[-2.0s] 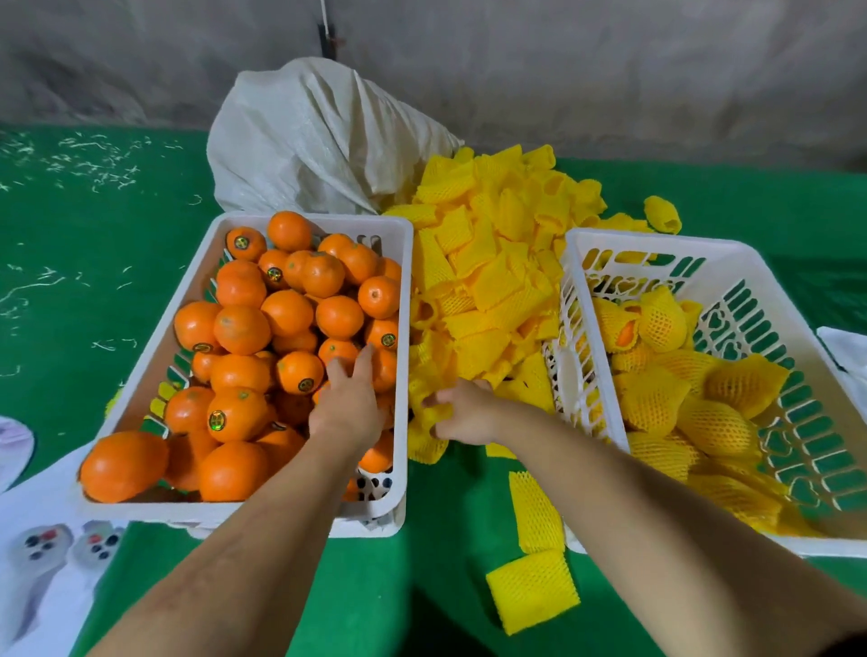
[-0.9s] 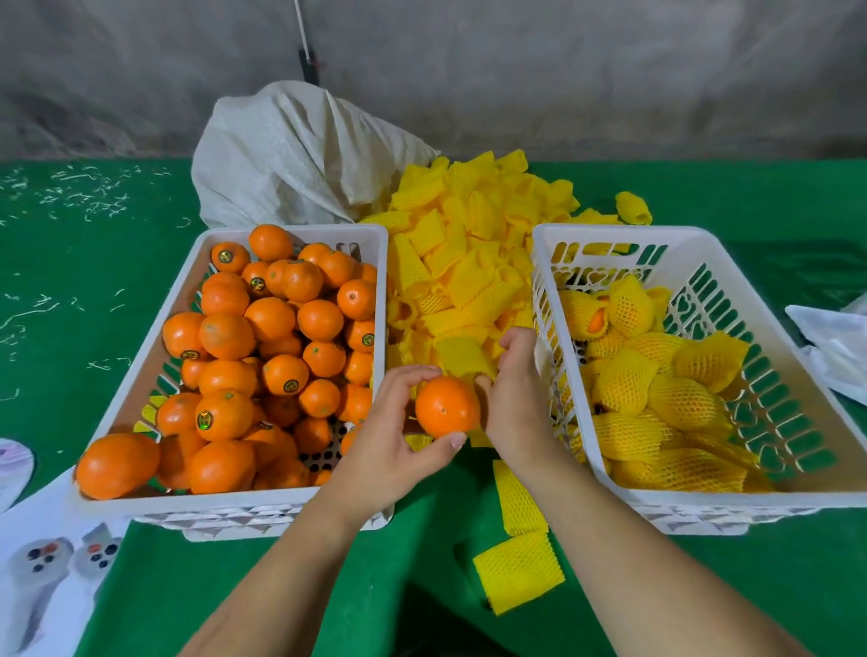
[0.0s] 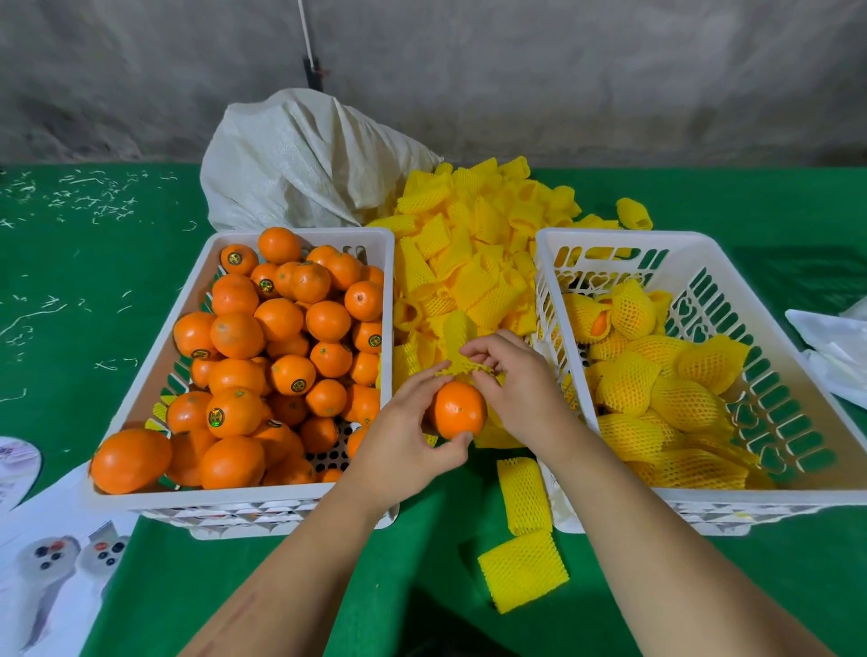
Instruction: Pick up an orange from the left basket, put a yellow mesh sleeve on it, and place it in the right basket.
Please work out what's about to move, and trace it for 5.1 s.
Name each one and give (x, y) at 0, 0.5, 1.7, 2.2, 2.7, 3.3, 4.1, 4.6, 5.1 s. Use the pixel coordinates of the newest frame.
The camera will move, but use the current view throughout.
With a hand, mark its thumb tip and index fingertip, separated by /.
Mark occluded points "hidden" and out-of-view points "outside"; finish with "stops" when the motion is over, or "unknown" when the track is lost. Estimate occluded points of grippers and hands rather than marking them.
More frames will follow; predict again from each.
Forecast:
orange: (458, 410) (433, 384) (403, 380) (411, 381) (405, 384) (456, 382) (482, 365) (574, 326) hidden
yellow mesh sleeve: (461, 347) (456, 349) (425, 334) (424, 337) (426, 350) (452, 355) (469, 353) (568, 324) (586, 312)
left hand: (470, 431)/(454, 370) (460, 394)/(417, 346) (428, 376)/(399, 343) (438, 400)/(396, 340) (440, 387)/(397, 361) (422, 370)/(430, 360) (462, 401)/(466, 393) (353, 371)/(347, 357) (370, 416)/(369, 390)
right hand: (476, 372)/(464, 351) (479, 390)/(478, 377) (433, 370)/(427, 350) (457, 383)/(452, 364) (444, 397)/(444, 381) (431, 398)/(468, 352) (478, 360)/(494, 330) (587, 317)/(597, 285) (536, 382)/(563, 313)

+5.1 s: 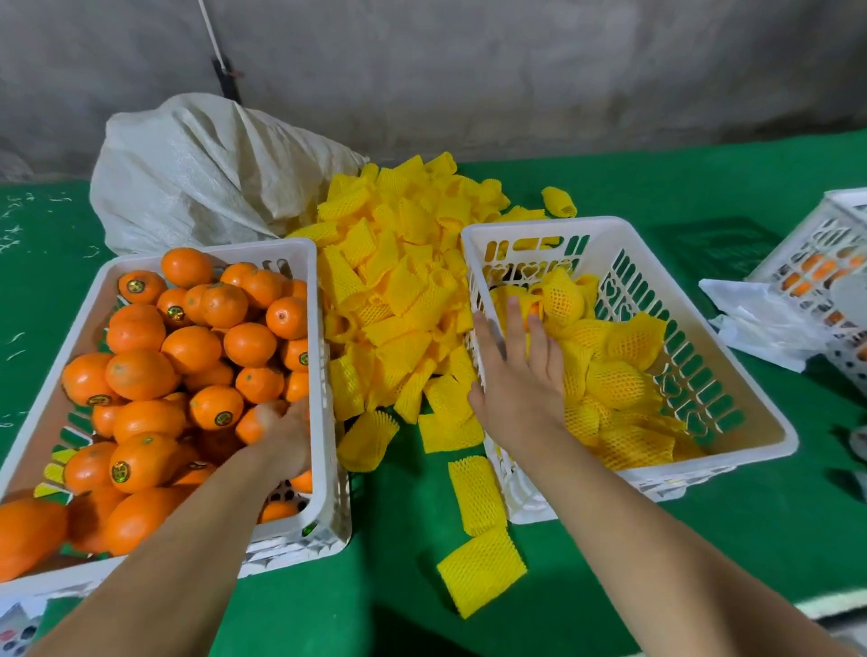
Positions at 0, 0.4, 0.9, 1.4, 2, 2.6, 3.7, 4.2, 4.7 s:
orange with sticker: hidden hidden (275, 397) (368, 421) (385, 440) (364, 405) (338, 382) (443, 347) hidden
yellow mesh sleeve: (450, 431) (450, 431) (425, 404) (351, 380) (384, 373) (370, 379) (324, 379) (432, 346) hidden
left hand: (309, 438)/(306, 411) (305, 445)/(304, 415) (296, 376)/(280, 364) (403, 423)/(364, 389) (395, 455)/(395, 402) (390, 410)/(342, 376) (350, 394)/(348, 372) (349, 405)/(355, 377) (279, 486)/(295, 455)
right hand: (473, 381)/(490, 310) (438, 455)/(442, 423) (427, 445)/(427, 413) (410, 387)/(395, 362) (415, 385)/(421, 374) (408, 408)/(400, 396) (349, 410)/(348, 381) (406, 347)/(450, 308) (472, 385)/(516, 325)

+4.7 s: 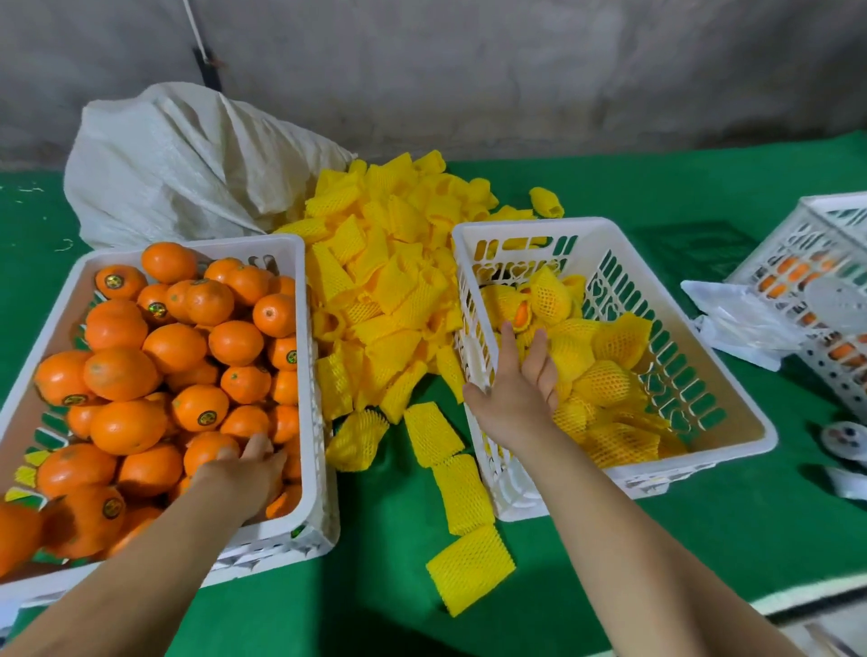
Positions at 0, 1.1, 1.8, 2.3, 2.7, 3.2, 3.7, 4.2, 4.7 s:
orange: hidden (392, 426) (388, 422) (385, 413) (375, 405) (363, 405) (374, 402) (348, 390) (335, 379)
yellow mesh sleeve: (432, 433) (438, 423) (441, 422) (388, 377) (386, 375) (398, 412) (386, 358) (367, 354) (341, 366)
left hand: (266, 486)/(282, 455) (411, 451)/(391, 393) (410, 446)/(385, 384) (408, 437)/(374, 379) (395, 416)/(368, 373) (371, 418)/(368, 374) (390, 413)/(371, 373) (364, 409)/(334, 340) (348, 388)/(333, 368)
right hand: (463, 384)/(507, 323) (438, 474)/(444, 452) (431, 477)/(437, 455) (421, 376)/(415, 376) (403, 378)/(395, 374) (393, 388)/(383, 384) (399, 379)/(395, 363) (382, 378)/(368, 363) (352, 422)/(352, 381)

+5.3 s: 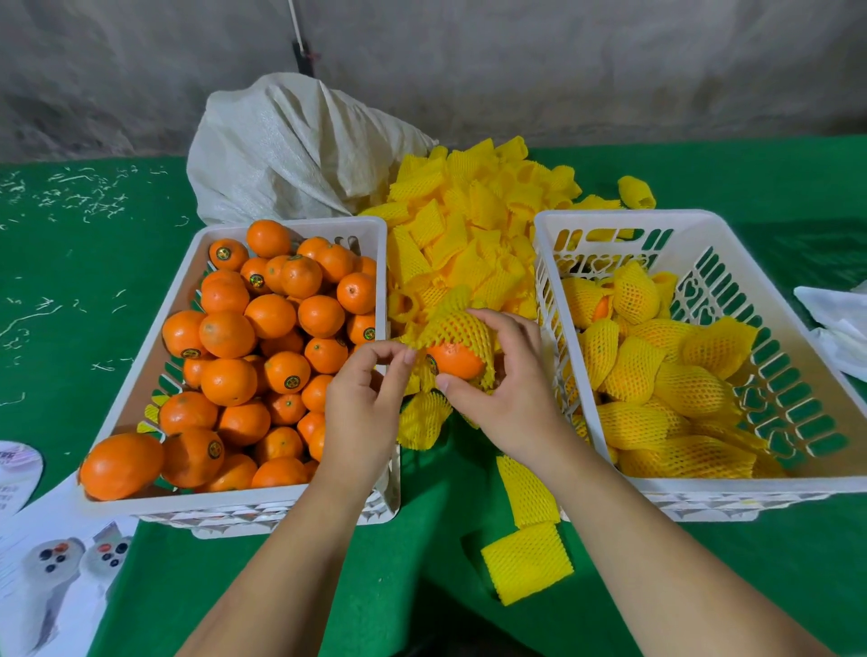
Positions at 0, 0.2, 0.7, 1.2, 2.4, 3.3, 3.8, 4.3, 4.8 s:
orange: (457, 355) (468, 359) (480, 348) (485, 338) (674, 349) stops
yellow mesh sleeve: (454, 335) (463, 336) (468, 334) (474, 331) (662, 347) stops
orange: hidden hidden hidden hidden (401, 374) (473, 449) (414, 363) (439, 381) (452, 400)
wide yellow mesh sleeve: (526, 562) (526, 562) (526, 562) (526, 562) (526, 562) (507, 427) (455, 368) (459, 338) (444, 338)
left hand: (407, 352)/(413, 359) (427, 358)/(426, 365) (427, 366)/(426, 349) (460, 387)/(469, 364) (429, 399)/(393, 339) (497, 464)/(471, 424) (431, 381)/(417, 323) (446, 406)/(435, 351) (448, 422)/(461, 370)
right hand: (439, 378)/(470, 312) (443, 378)/(482, 314) (456, 351)/(484, 300) (469, 333)/(487, 295) (496, 402)/(493, 365) (500, 431)/(502, 404) (446, 380)/(460, 345) (479, 369)/(474, 356) (456, 356)/(464, 346)

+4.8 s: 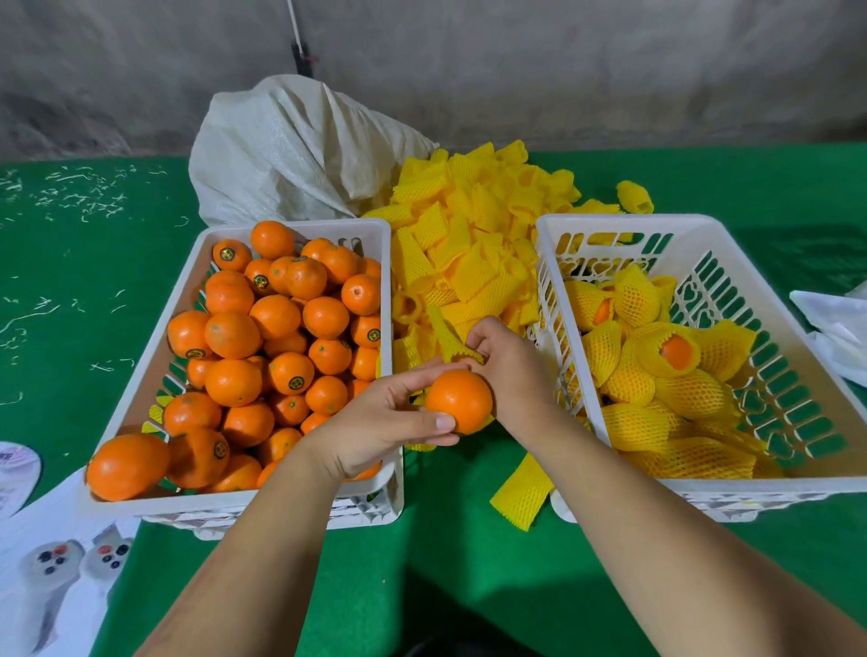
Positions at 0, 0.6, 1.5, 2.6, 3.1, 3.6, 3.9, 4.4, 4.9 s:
orange: (459, 401) (412, 365) (414, 360) (500, 350) hidden hidden hidden hidden hidden
wide yellow mesh sleeve: (451, 339) (443, 339) (429, 349) (495, 349) hidden hidden hidden hidden hidden
orange: hidden hidden hidden hidden hidden (320, 433) (401, 379) (468, 394) (439, 380)
narrow yellow mesh sleeve: (523, 492) (523, 492) (523, 492) (523, 492) (523, 492) (523, 492) (506, 495) (500, 348) (473, 324)
left hand: (456, 422)/(468, 371) (438, 370)/(387, 336) (433, 370)/(406, 344) (412, 371)/(407, 357) unknown
right hand: (461, 357)/(469, 347) (458, 386)/(456, 374) (443, 386)/(441, 374) (509, 325)/(510, 312) (579, 341)/(622, 294) (489, 462)/(486, 402) (528, 492)/(514, 451) (496, 358)/(512, 353) (474, 369)/(464, 355)

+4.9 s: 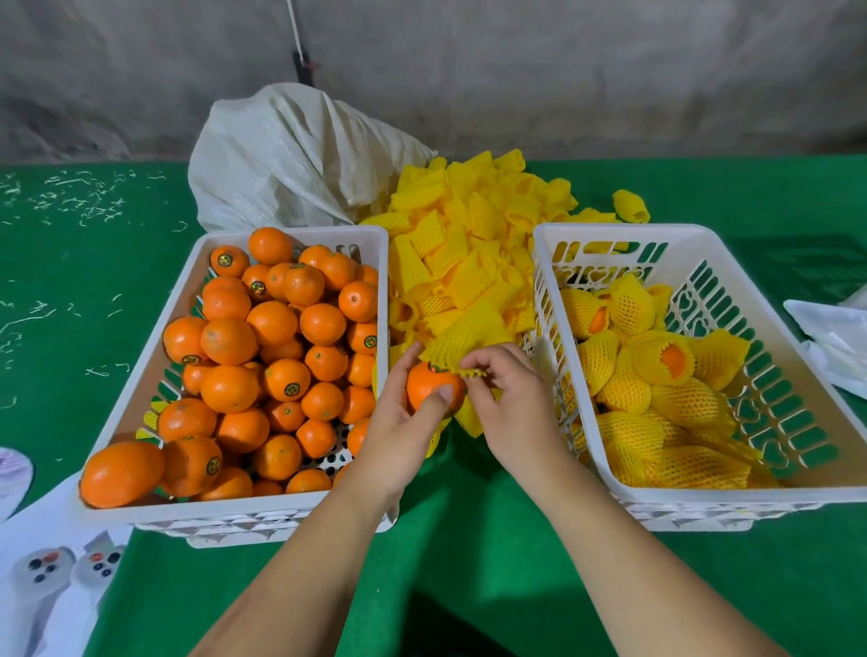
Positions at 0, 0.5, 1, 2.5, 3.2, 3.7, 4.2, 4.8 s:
orange: (435, 387) (437, 387) (423, 381) (413, 364) (464, 387) (477, 403) (475, 404) (446, 370)
narrow yellow mesh sleeve: (465, 339) (458, 343) (438, 339) (417, 349) (465, 364) (465, 395) (466, 391) (441, 362)
left hand: (454, 384)/(426, 339) (456, 407)/(435, 356) (444, 384)/(409, 349) (424, 369)/(408, 352) (421, 381)/(429, 358) (442, 404)/(441, 377) (431, 405)/(439, 388) (444, 393)/(422, 385)
right hand: (470, 377)/(460, 363) (471, 383)/(453, 376) (478, 380)/(468, 346) (443, 396)/(449, 400) (441, 410)/(482, 345) (456, 409)/(492, 365) (444, 413)/(492, 372) (448, 371)/(461, 331)

